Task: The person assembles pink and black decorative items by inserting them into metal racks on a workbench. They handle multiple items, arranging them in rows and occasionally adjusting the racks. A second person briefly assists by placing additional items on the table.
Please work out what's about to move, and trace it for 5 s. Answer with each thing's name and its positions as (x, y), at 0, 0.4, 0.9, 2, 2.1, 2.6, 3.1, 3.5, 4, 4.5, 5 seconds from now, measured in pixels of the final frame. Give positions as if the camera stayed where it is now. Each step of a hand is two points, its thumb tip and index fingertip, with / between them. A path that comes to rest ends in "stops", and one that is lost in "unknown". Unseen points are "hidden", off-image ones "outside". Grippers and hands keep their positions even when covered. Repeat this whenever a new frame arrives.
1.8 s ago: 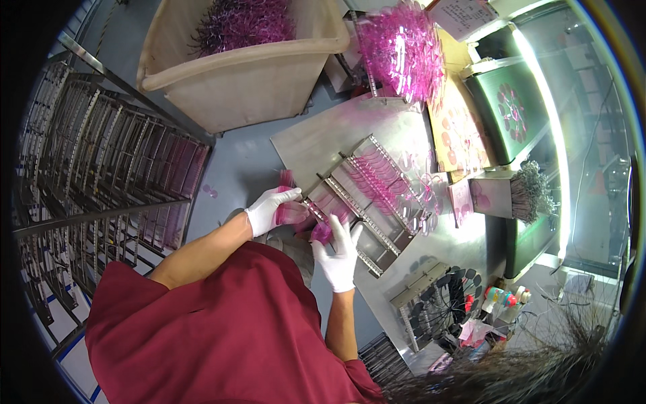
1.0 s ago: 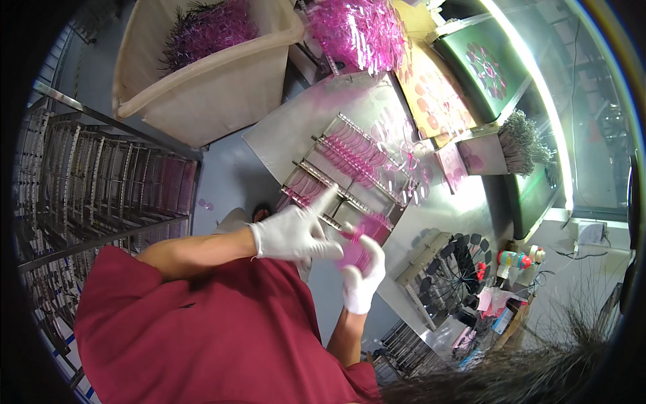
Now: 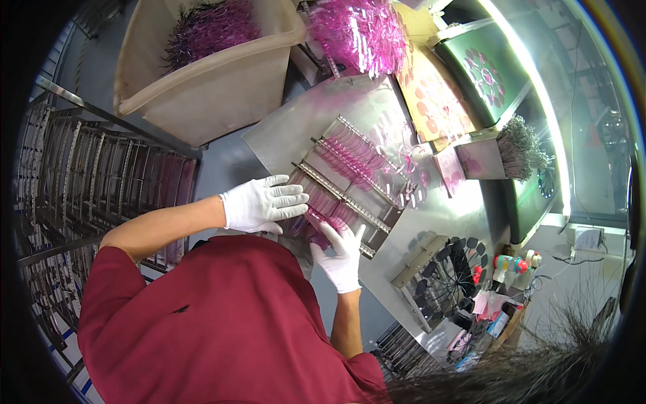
pink plastic lens wheel: (402, 167) (402, 167) (411, 160) (444, 127) (446, 131) (412, 130) (353, 194) (353, 176) (301, 218) (285, 270) (258, 232)
stack of pink lenses: hidden hidden hidden hidden hidden hidden hidden hidden (397, 272) (380, 307) (418, 308)
left hand: (277, 232)/(305, 206) (325, 258)/(353, 243) (310, 257)/(343, 241) (330, 206)/(336, 168) (355, 195)/(359, 163) (301, 222)/(302, 211) (374, 184)/(389, 157) (359, 209)/(359, 155) (285, 235)/(304, 194) (275, 284)/(292, 270) (266, 272)/(294, 263)
right hand: (313, 246)/(322, 223) (373, 243)/(379, 231) (413, 178)/(415, 179) (453, 143)/(455, 143) (456, 155)/(459, 153) (417, 149)/(420, 147) (373, 225)/(375, 204) (396, 252)/(360, 215) (368, 310)/(353, 281) (395, 283)/(388, 280) (409, 289)/(416, 277)

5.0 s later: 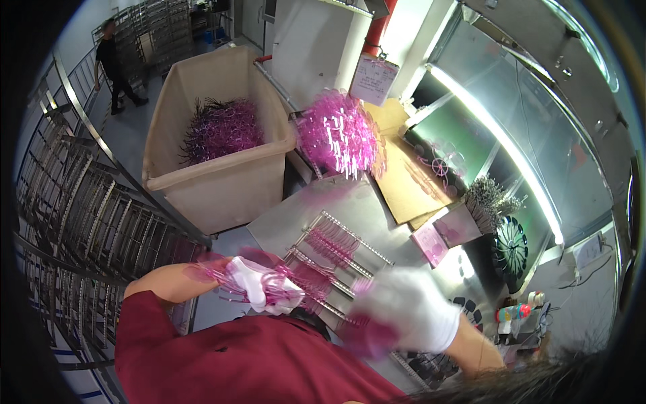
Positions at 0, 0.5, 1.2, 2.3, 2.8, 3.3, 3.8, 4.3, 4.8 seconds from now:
pink plastic lens wheel: (254, 283) (255, 270) (261, 190) hidden hidden hidden hidden hidden hidden
stack of pink lenses: (368, 333) (340, 330) (304, 300) (346, 279) (363, 288) (384, 263) (359, 265) (350, 272) (368, 276)
small stack of pink lenses: hidden hidden hidden hidden hidden (317, 261) (294, 264) (301, 267) (311, 266)
left hand: (258, 314)/(280, 311) (285, 276)/(297, 265) (282, 203)/(255, 144) (351, 304)/(362, 261) (358, 311)/(372, 282) (324, 275)/(329, 262) (298, 276)/(302, 262) (309, 285)/(308, 269) (323, 291)/(318, 271)
right hand: (362, 321)/(359, 305) (326, 320)/(327, 311) (293, 291)/(304, 265) (330, 318)/(348, 284) (344, 313)/(356, 288) (372, 282)/(377, 261) (349, 271)/(354, 257) (343, 279)/(351, 262) (367, 294)/(378, 271)

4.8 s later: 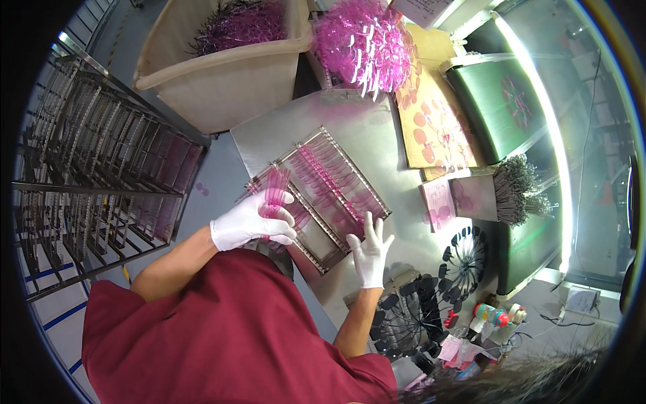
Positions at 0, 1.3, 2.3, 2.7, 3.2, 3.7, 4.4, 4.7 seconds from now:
small stack of pink lenses: (274, 195) (362, 223) (364, 224) (360, 223) (365, 225) hidden hidden hidden
left hand: (287, 227)/(290, 199) (337, 231)/(362, 206) (323, 217)/(329, 207) (323, 221)/(329, 212) (356, 238)/(368, 218) (363, 259)/(390, 247) (297, 243)/(307, 234) (379, 226)/(386, 219)
right hand: (347, 236)/(366, 213) (349, 230)/(363, 216) (346, 227)/(360, 214) (344, 226)/(358, 213) (364, 250)/(389, 230) (407, 249)/(389, 249) (350, 210)/(344, 228) (335, 204)/(339, 211)

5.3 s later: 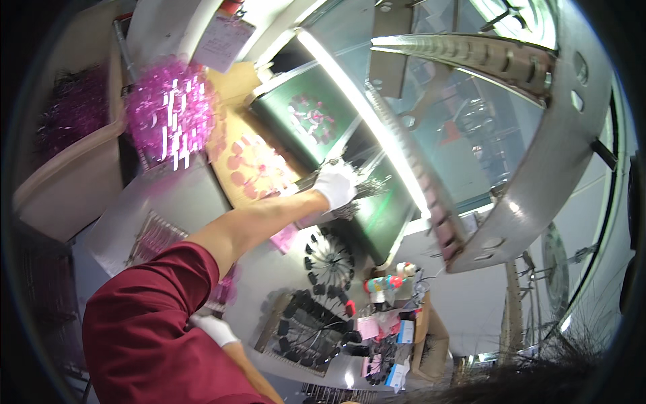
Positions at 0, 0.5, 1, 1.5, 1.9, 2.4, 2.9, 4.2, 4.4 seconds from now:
metal rack of pink lenses: (174, 252) (183, 268) (204, 285) (211, 285) (205, 283) (206, 279) (177, 258) (182, 255) (182, 255)
thin metal wire rod: (338, 167) (129, 130) (126, 216) (137, 228) (146, 251) (184, 257) hidden hidden hidden
left hand: (347, 181)/(345, 179) (126, 101)/(128, 91) (91, 157)/(94, 157) (94, 170)/(97, 171) (106, 226)/(109, 228) (144, 236)/(150, 240) (139, 219)/(139, 222) (138, 223)/(151, 221) (257, 339)/(256, 338)
right hand: (194, 323)/(196, 319) (207, 309)/(221, 320) (232, 324)/(252, 327) (243, 324)/(258, 324) (239, 325)/(255, 326) (243, 323)/(255, 322) (208, 288)/(211, 282) (279, 320)/(279, 313) (314, 343)/(316, 342)

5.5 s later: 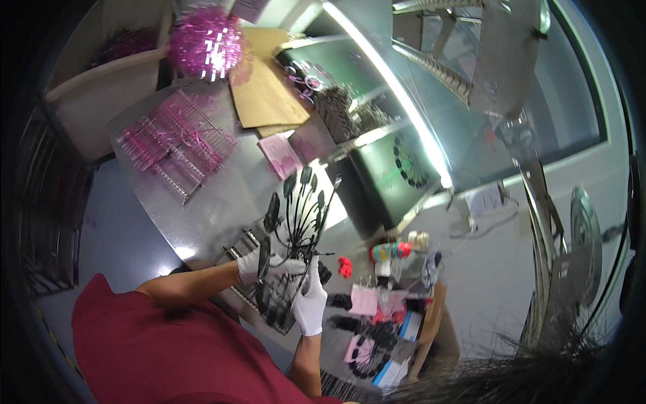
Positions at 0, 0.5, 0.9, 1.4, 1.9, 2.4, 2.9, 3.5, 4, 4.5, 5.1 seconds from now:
black plastic lens wheel: (293, 247) (260, 271) (248, 311) (274, 340) (271, 313) (177, 302) (157, 292) (69, 215) (176, 243) (118, 249) (167, 263)
black plastic lens wheel: (301, 230) (275, 258) hidden hidden hidden hidden hidden hidden hidden hidden hidden
stack of black lenses: hidden hidden hidden hidden hidden hidden hidden (185, 310) (173, 311) (162, 312) (168, 313)
left hand: (302, 264)/(302, 219) (262, 300)/(292, 255) (204, 327)/(250, 309) (244, 329)/(276, 317) (260, 318)/(271, 298) (178, 315)/(202, 296) (164, 301)/(185, 275) (105, 235)/(102, 221) (166, 280)/(171, 264) (130, 236)/(138, 226) (163, 264)/(174, 252)
right hand: (303, 279)/(321, 253) (257, 301)/(267, 276) (275, 302)/(282, 303) (321, 327)/(320, 313) (333, 294)/(340, 268) (278, 323)/(281, 303) (256, 300)/(251, 281) (177, 297)/(165, 311) (157, 318)/(159, 311) (156, 316)/(153, 300) (155, 309)/(150, 302)

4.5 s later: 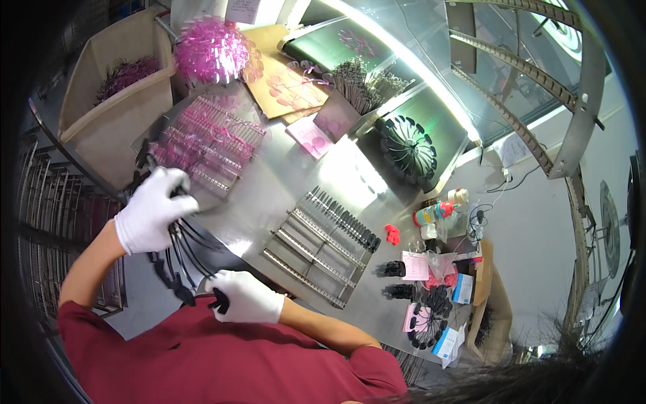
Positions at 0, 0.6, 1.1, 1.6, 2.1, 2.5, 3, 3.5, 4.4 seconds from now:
black plastic lens wheel: (174, 217) (220, 228) (218, 199) (223, 221) (249, 249) (308, 276) (385, 299) (529, 294) hidden
stack of black lenses: (219, 301) (225, 300) (229, 300) (276, 273) (297, 276) (290, 312) (348, 326) (402, 334) (318, 294)
left hand: (180, 227)/(187, 214) (217, 248)/(226, 231) (210, 218)/(207, 196) (241, 239)/(226, 202) (265, 272)/(262, 234) (309, 289)/(313, 257) (337, 272)/(340, 256) (407, 322)/(416, 299) (327, 302)/(328, 273)
right hand: (213, 305)/(208, 291) (211, 296)/(206, 292) (223, 295)/(221, 278) (260, 278)/(260, 263) (282, 280)/(284, 266) (296, 312)/(295, 296) (361, 331)/(362, 315) (384, 329)/(400, 314) (313, 307)/(317, 278)

